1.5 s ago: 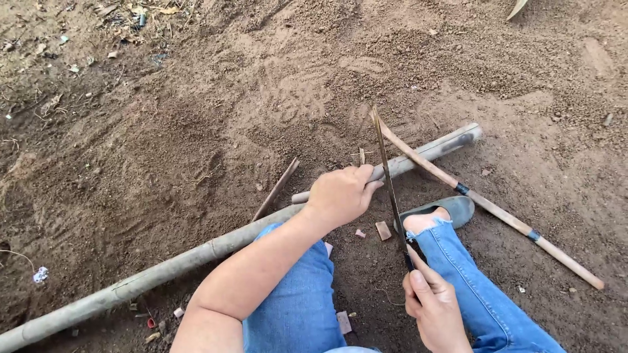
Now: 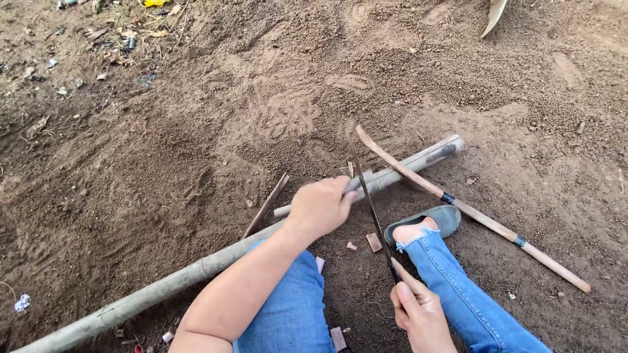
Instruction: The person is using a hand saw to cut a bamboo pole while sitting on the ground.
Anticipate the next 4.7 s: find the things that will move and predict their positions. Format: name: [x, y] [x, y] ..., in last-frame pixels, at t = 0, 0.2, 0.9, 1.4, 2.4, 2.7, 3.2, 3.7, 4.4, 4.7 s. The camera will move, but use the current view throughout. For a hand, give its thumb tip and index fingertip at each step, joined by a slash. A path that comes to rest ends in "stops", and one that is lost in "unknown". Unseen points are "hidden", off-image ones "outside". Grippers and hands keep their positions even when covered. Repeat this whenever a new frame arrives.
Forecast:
hand saw with black handle: [375, 218] [381, 216] [380, 217] [383, 213] [378, 217] [381, 215] [387, 210] [382, 215] [385, 217] [389, 212]
short bamboo piece: [325, 194] [326, 205] [327, 199] [339, 209] [328, 202] [330, 204] [343, 210] [334, 204] [338, 207] [343, 212]
left hand: [352, 191]/[343, 188] [362, 197]/[350, 196] [359, 193]/[346, 193] [372, 214]/[355, 207] [361, 199]/[346, 197] [369, 204]/[352, 201] [376, 213]/[361, 207] [365, 203]/[351, 204] [370, 206]/[354, 203] [370, 216]/[358, 211]

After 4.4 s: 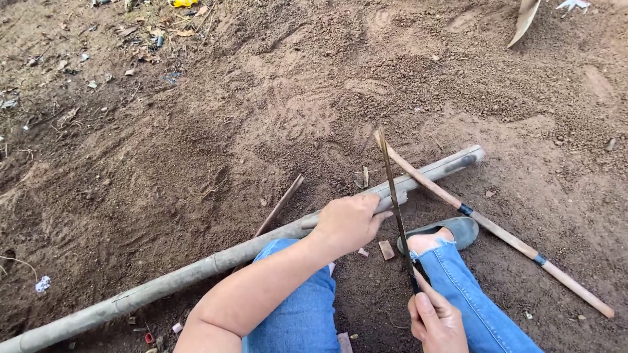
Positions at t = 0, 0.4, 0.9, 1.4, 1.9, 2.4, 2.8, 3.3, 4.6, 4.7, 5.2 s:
short bamboo piece: [353, 211] [359, 216] [346, 204] [346, 201] [346, 202] [349, 205] [348, 201] [345, 195] [341, 197] stops
left hand: [387, 212]/[370, 208] [386, 221]/[373, 216] [380, 200]/[364, 199] [375, 198]/[365, 197] [377, 197]/[366, 197] [378, 204]/[370, 199] [376, 201]/[367, 197] [368, 190]/[361, 191] [369, 196]/[362, 194] [369, 195]/[359, 194] [369, 198]/[358, 198]

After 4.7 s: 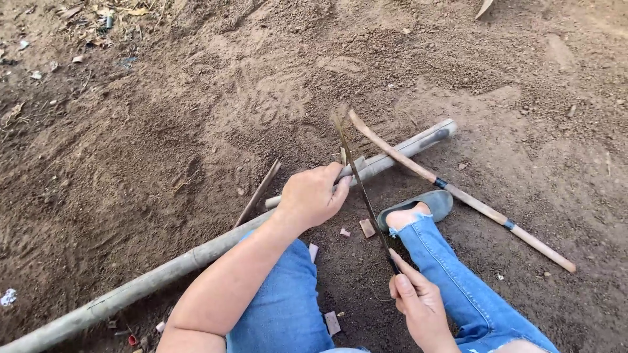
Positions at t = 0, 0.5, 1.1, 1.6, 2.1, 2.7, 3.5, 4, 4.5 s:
short bamboo piece: [316, 183] [315, 187] [316, 184] [309, 179] [304, 179] [306, 191] [327, 191] [300, 181] [306, 176]
left hand: [345, 178]/[336, 178] [345, 181]/[335, 182] [346, 179]/[336, 177] [339, 172]/[328, 169] [333, 171]/[322, 172] [335, 181]/[325, 185] [346, 188]/[342, 186] [327, 172]/[315, 172] [331, 172]/[327, 160]
right hand: [398, 278]/[389, 255] [397, 276]/[388, 254] [400, 279]/[392, 257] [399, 278]/[391, 258] [397, 279]/[389, 258] [393, 276]/[386, 256] [399, 263]/[390, 244] [394, 277]/[387, 257] [388, 291]/[387, 258]

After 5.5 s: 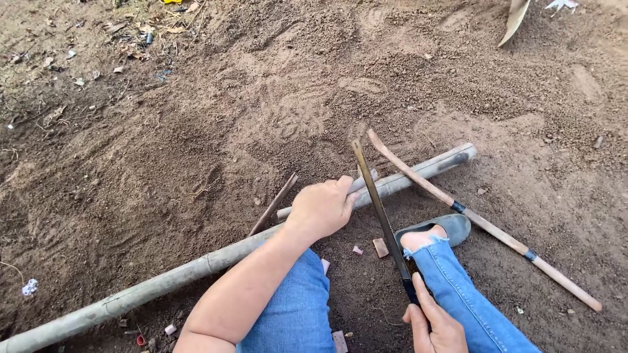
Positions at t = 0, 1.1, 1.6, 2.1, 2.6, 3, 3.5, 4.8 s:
hand saw with black handle: [386, 227] [403, 207] [395, 215] [389, 217] [385, 222] [371, 223] [397, 213] [377, 218]
short bamboo piece: [328, 195] [360, 214] [352, 217] [339, 209] [332, 197] [316, 194] [356, 222] [323, 195]
left hand: [354, 192]/[344, 186] [386, 222]/[374, 216] [378, 226]/[365, 218] [371, 208]/[355, 204] [358, 198]/[345, 195] [340, 188]/[328, 190] [383, 231]/[367, 226] [349, 189]/[336, 192]
right hand: [412, 315]/[415, 280] [420, 295]/[422, 263] [414, 296]/[413, 264] [410, 300]/[410, 268] [412, 307]/[410, 277] [401, 302]/[398, 272] [409, 288]/[410, 261] [407, 302]/[407, 275]

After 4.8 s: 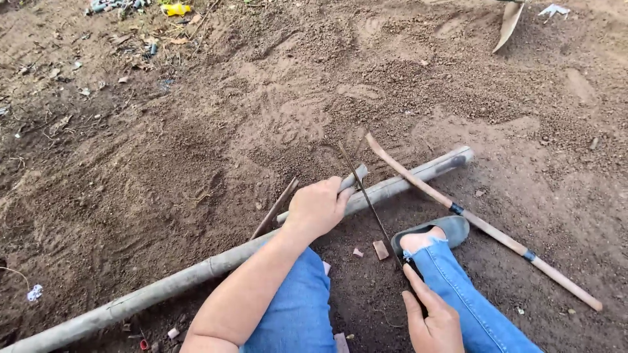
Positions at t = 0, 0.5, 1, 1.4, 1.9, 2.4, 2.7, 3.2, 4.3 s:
hand saw with black handle: [376, 218] [380, 230] [359, 224] [360, 218] [378, 225] [383, 227] [381, 226] [379, 224] [376, 235]
left hand: [348, 189]/[335, 192] [345, 185]/[339, 187] [324, 167]/[323, 194] [331, 177]/[328, 199] [347, 192]/[340, 191] [349, 195]/[340, 183] [349, 197]/[335, 193] [346, 190]/[334, 188] [334, 195]/[331, 191]
right hand: [406, 300]/[406, 274] [403, 298]/[404, 271] [394, 300]/[389, 273] [394, 296]/[389, 271] [408, 296]/[400, 272] [412, 306]/[408, 281] [412, 306]/[407, 282] [411, 302]/[407, 280] [402, 304]/[398, 278]

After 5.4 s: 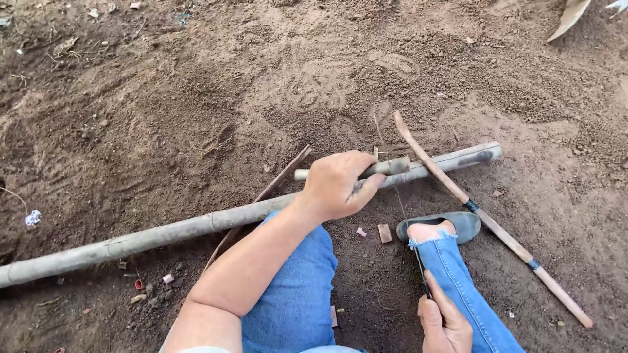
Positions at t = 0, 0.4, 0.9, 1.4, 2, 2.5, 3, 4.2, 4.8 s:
hand saw with black handle: [405, 216] [411, 222] [428, 220] [413, 222] [400, 220] [401, 217] [402, 220] [395, 235] [395, 230]
short bamboo piece: [352, 171] [343, 168] [342, 166] [346, 171] [339, 169] [342, 171] [344, 175] [338, 184] [338, 184]
left hand: [378, 175]/[375, 163] [379, 167]/[367, 153] [370, 163]/[364, 149] [375, 171]/[362, 171] [365, 164]/[362, 156] [367, 170]/[366, 156] [365, 164]/[363, 165] [360, 174]/[348, 193] [359, 179]/[350, 187]
right hand: [425, 305]/[429, 279] [436, 308]/[437, 284] [441, 306]/[439, 281] [426, 301]/[434, 270] [414, 301]/[420, 270] [418, 299]/[421, 268] [421, 301]/[423, 269] [416, 304]/[413, 274] [419, 303]/[416, 272]

